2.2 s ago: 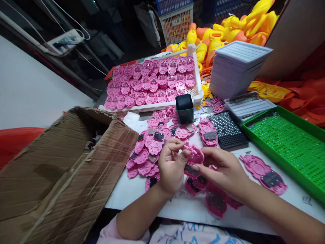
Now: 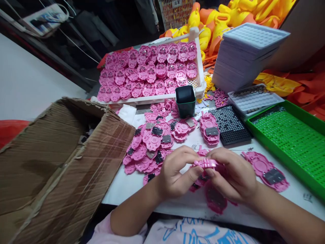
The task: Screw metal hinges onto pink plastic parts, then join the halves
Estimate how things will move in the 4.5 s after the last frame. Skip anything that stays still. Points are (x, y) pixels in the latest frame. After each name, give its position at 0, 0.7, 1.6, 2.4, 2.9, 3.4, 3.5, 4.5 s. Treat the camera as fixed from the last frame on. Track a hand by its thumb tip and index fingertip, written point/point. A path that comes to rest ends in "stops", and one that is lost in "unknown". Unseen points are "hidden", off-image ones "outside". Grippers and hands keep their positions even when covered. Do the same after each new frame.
pink plastic shell with grey metal hinge: (204, 166) (205, 169) (205, 174) (203, 168) (198, 165) (181, 149) (177, 150) (180, 149)
left hand: (202, 170)/(207, 166) (204, 179)/(201, 176) (202, 178)/(209, 168) (203, 179)/(208, 164) (196, 169)/(198, 161) (168, 141)/(169, 133) (167, 135)/(165, 123) (177, 135)/(175, 124)
right hand: (208, 169)/(209, 168) (208, 174)/(210, 176) (206, 178)/(204, 172) (206, 172)/(208, 172) (207, 170)/(200, 167) (237, 134)/(227, 130) (237, 133)/(226, 129) (198, 179)/(202, 171)

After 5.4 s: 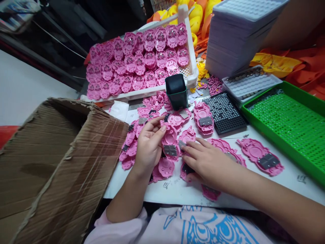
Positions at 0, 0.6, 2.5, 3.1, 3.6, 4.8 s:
pink plastic shell with grey metal hinge: (170, 142) (179, 151) (221, 155) stops
pink plastic shell with grey metal hinge: (179, 117) (179, 117) (178, 133) (167, 147) (177, 150) (195, 162)
left hand: (168, 127)/(164, 118) (180, 136)/(176, 123) (169, 148)/(164, 150) (167, 137)/(156, 120) (169, 140)/(181, 132) (198, 164)/(203, 178)
right hand: (186, 173)/(183, 158) (199, 163)/(201, 163) (210, 84)/(208, 86) (199, 89)/(203, 87) (207, 122)/(208, 118) (201, 156)/(198, 159)

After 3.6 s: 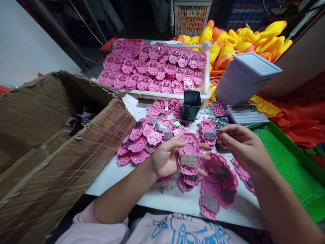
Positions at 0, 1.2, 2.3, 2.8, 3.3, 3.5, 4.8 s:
pink plastic shell with grey metal hinge: (189, 154) (208, 167) (201, 154) (204, 152) (202, 152) (198, 151) (187, 162)
left hand: (188, 144)/(198, 139) (214, 169)/(209, 185) (188, 138)/(208, 142) (190, 139)/(209, 144) (188, 138)/(206, 143) (185, 137)/(200, 138) (192, 163)/(208, 156)
right hand: (220, 136)/(219, 133) (211, 164)/(209, 166) unknown

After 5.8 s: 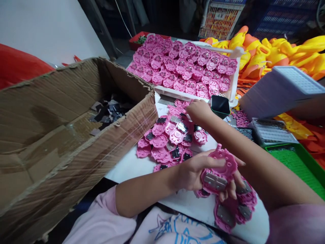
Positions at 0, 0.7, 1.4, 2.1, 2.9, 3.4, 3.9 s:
pink plastic shell with grey metal hinge: (219, 171) (231, 175) (236, 174) (232, 176) (237, 177) (233, 173) (224, 158)
left hand: (219, 159)/(245, 166) (223, 152)/(235, 155) (229, 162)/(228, 164) (226, 162)/(230, 163) (231, 164)/(226, 165) (228, 156)/(218, 158) (215, 141)/(221, 140)
right hand: (190, 111)/(190, 114) (235, 166)/(235, 160) (238, 176)/(235, 172) (239, 183)/(234, 180) (247, 186)/(255, 178) (241, 188)/(241, 181) (220, 179)/(214, 172)

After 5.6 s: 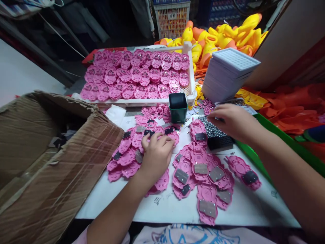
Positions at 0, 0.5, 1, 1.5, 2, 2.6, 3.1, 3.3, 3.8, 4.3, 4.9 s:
pink plastic shell with black metal hinge: (171, 135) (163, 135) (168, 133) (160, 165) (183, 175) (188, 178) (186, 185) (187, 188) (188, 187) (189, 194) (186, 181)
left hand: (172, 146)/(177, 146) (149, 133)/(152, 133) (150, 132)/(150, 127) (155, 146)/(169, 140) (180, 167)/(196, 158) (185, 164)/(201, 163) (188, 174)/(200, 173) (189, 182)/(200, 180) (187, 181)/(201, 179) (189, 193)/(198, 185) (186, 183)/(199, 177)
right hand: (210, 119)/(207, 123) (209, 108)/(210, 111) (212, 104)/(213, 105) (197, 159)/(191, 155) (200, 158)/(197, 156) (198, 154)/(198, 157) (199, 166)/(195, 166) (200, 169)/(197, 171) (201, 173)/(198, 174) (202, 182)/(199, 185) (197, 176)/(192, 174)

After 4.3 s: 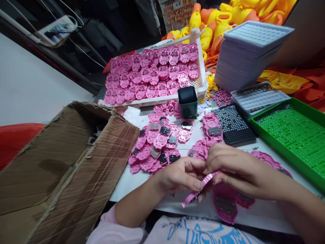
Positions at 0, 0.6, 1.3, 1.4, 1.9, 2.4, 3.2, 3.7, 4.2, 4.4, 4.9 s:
pink plastic shell with black metal hinge: (200, 189) (197, 176) (178, 180) (178, 179) (177, 179) (196, 166) (208, 169) (200, 169) (197, 170) (196, 173) (193, 177)
left hand: (200, 188)/(211, 181) (196, 178)/(212, 173) (169, 181)/(204, 173) (168, 181)/(203, 173) (170, 175)/(202, 170) (190, 147)/(202, 145) (198, 156)/(201, 147) (192, 155)/(198, 152) (197, 161)/(200, 153) (197, 158)/(202, 159) (194, 155)/(196, 162)
right hand: (214, 178)/(211, 181) (208, 172)/(203, 169) (162, 120)/(164, 115) (163, 119)/(165, 114) (162, 117)/(161, 117) (210, 155)/(209, 157) (211, 158)/(205, 153) (209, 168)/(205, 166) (205, 168)/(203, 165) (202, 173)/(201, 168) (208, 179)/(202, 167)

